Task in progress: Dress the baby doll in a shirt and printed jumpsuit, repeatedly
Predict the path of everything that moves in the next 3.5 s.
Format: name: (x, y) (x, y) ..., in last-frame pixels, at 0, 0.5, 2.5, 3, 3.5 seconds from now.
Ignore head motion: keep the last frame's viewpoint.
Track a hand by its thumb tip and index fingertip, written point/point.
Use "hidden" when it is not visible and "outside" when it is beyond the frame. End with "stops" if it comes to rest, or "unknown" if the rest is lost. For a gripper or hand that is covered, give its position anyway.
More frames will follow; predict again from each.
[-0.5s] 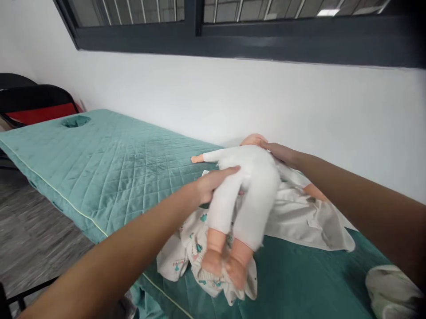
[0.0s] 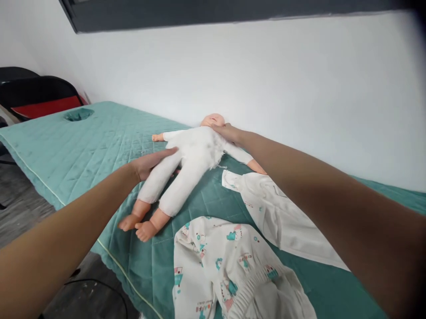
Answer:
white baby pants with teal print: (230, 270) (230, 270) outside outside outside
white baby top: (283, 217) (283, 217) outside hidden hidden
left hand: (182, 148)/(183, 167) (193, 212)/(192, 192) unknown

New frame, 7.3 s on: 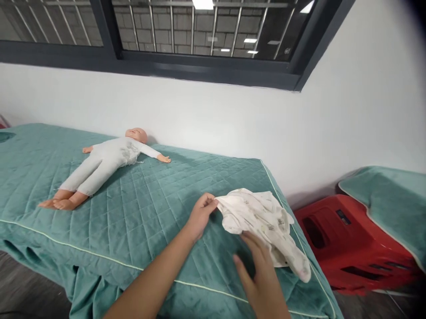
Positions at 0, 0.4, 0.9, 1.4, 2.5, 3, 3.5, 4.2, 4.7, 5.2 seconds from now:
cream long-sleeved baby shirt: (238, 211) (191, 187) (174, 195) (183, 200) (185, 202) (188, 206) (174, 187) (188, 202) (187, 204) (193, 189)
crumpled cream printed jumpsuit: (276, 232) (226, 189) (214, 190) (279, 233) hidden (285, 223) stops
left hand: (220, 199)/(218, 204) (176, 169)/(175, 176) (152, 168)/(153, 172) (165, 179)/(167, 174) (156, 191)/(156, 186) (172, 171)/(175, 168) (149, 146)/(162, 142) (163, 172)/(164, 169) (178, 177)/(175, 171) (186, 169)/(181, 161)
right hand: (237, 258)/(238, 239) (202, 198)/(204, 175) (219, 175)/(207, 174) (290, 215)/(283, 210) unknown

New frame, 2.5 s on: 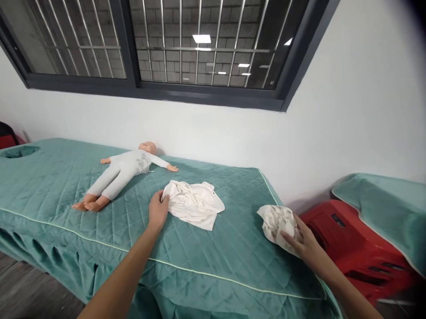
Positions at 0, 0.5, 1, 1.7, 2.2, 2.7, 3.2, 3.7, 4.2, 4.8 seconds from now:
cream long-sleeved baby shirt: (194, 204) (201, 202) (194, 185) (199, 205) (197, 208) (201, 196) (201, 197) (199, 194) (202, 191) (206, 191)
left hand: (169, 195)/(167, 191) (185, 176)/(187, 174) (173, 156)/(181, 153) (175, 178)/(175, 176) (186, 184)/(183, 178) (192, 177)/(188, 170) (193, 180)/(187, 177) (190, 205)/(189, 196) (155, 205)/(160, 194) (169, 203)/(176, 195)

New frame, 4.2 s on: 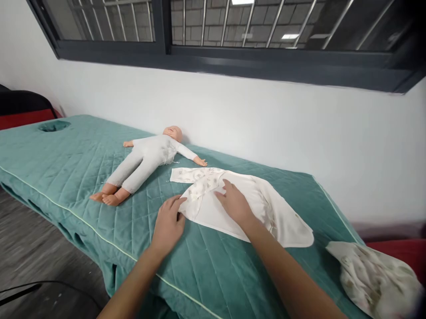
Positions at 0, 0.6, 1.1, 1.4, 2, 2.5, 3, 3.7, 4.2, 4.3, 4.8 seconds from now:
cream long-sleeved baby shirt: (243, 204) (249, 207) (249, 208) (246, 208) (245, 207) (240, 205) (235, 207) (231, 207) (226, 205) stops
left hand: (181, 211)/(187, 198) (201, 216)/(212, 208) (223, 221)/(229, 206) (192, 216)/(201, 209) (195, 199)/(195, 197) (180, 184)/(176, 179) (172, 170)/(178, 167) (171, 172)/(174, 169) stops
right hand: (218, 192)/(222, 182) (229, 177)/(229, 172) (235, 182)/(234, 175) (234, 184)/(232, 175) (224, 176)/(222, 166) (216, 188)/(213, 180) (213, 190)/(216, 179) (280, 196)/(283, 201) (274, 195)/(267, 197) (277, 194)/(270, 196) (268, 214)/(267, 207)

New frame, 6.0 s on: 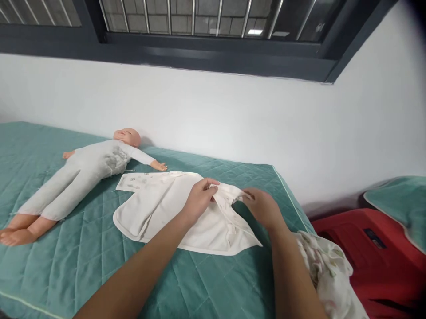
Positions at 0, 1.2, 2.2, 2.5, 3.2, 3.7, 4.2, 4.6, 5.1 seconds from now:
baby doll with white cloth body: (95, 161) (98, 158) (193, 192) (200, 196) (202, 202) (213, 206) (213, 202) (209, 200) (211, 200)
cream long-sleeved baby shirt: (185, 211) (146, 198) (146, 198) (146, 198) (165, 214) (168, 212) (167, 215) (169, 208) (168, 208)
left hand: (218, 185)/(221, 183) (73, 151)/(86, 155) (170, 196)/(175, 178) (176, 198)/(177, 187) (161, 183)/(164, 182) (146, 179)/(150, 179) (158, 181)/(160, 184) (149, 178)/(147, 177) (150, 180)/(145, 183)
right hand: (246, 196)/(240, 192) (115, 133)/(123, 134) (198, 155)/(207, 152) (206, 156)/(217, 151) (165, 176)/(168, 170) (165, 180)/(176, 176) (164, 181)/(173, 177) (215, 160)/(222, 157) (236, 175)/(239, 176)

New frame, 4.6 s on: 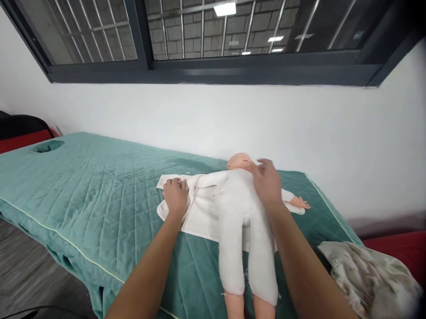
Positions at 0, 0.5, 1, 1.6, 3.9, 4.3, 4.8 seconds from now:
baby doll with white cloth body: (242, 204) (244, 204) (237, 202) (216, 205) (214, 204) (211, 205) (211, 207)
cream long-sleeved baby shirt: (202, 209) (201, 209) (201, 207) (251, 224) (252, 224) (254, 217) hidden
left hand: (185, 180)/(182, 180) (186, 182)/(180, 185) (205, 173)/(202, 177) (227, 178)/(222, 180) (256, 188)/(260, 186) (257, 194)/(258, 192) (255, 196)/(254, 195)
right hand: (250, 166)/(254, 163) (269, 181)/(271, 182) (259, 182)/(262, 178) (234, 186)/(236, 176) (263, 199)/(270, 199) (286, 192)/(291, 198) unknown

